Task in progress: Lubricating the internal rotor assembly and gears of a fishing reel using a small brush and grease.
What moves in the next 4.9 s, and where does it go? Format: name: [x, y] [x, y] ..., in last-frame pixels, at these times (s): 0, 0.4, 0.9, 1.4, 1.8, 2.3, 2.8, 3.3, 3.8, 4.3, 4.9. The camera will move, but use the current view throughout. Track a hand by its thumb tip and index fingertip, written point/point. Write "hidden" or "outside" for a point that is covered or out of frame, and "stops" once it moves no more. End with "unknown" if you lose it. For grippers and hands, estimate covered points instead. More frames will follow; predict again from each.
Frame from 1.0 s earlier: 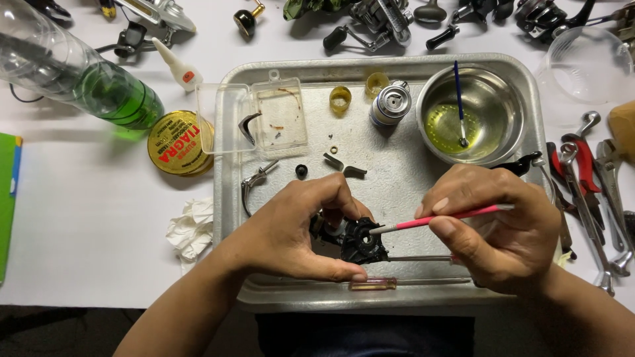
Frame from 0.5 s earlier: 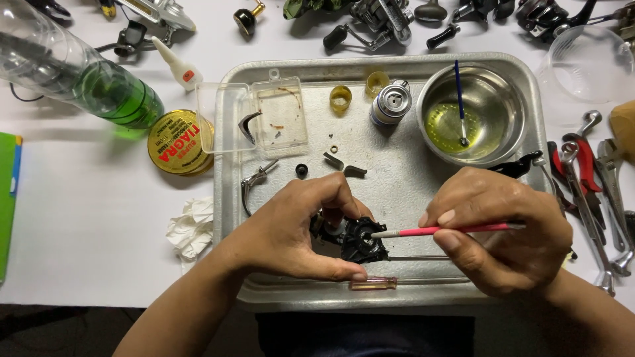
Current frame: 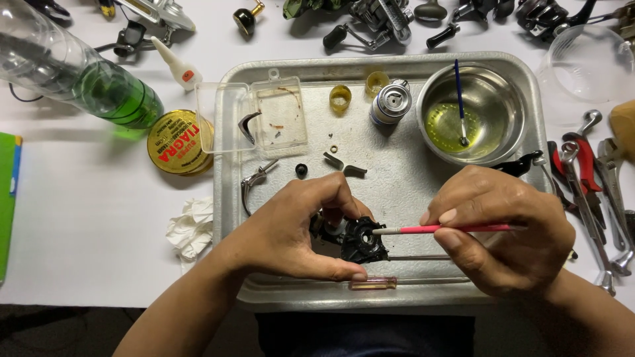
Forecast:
right hand: [439, 232]/[446, 221] [433, 227]/[444, 217] [432, 233]/[443, 226] [437, 236]/[446, 226] [434, 229]/[444, 221] [428, 235]/[439, 228] [437, 236]/[446, 226] [438, 236]/[450, 226] [431, 244]/[440, 231] [438, 239]/[444, 228] [445, 223]/[450, 215]

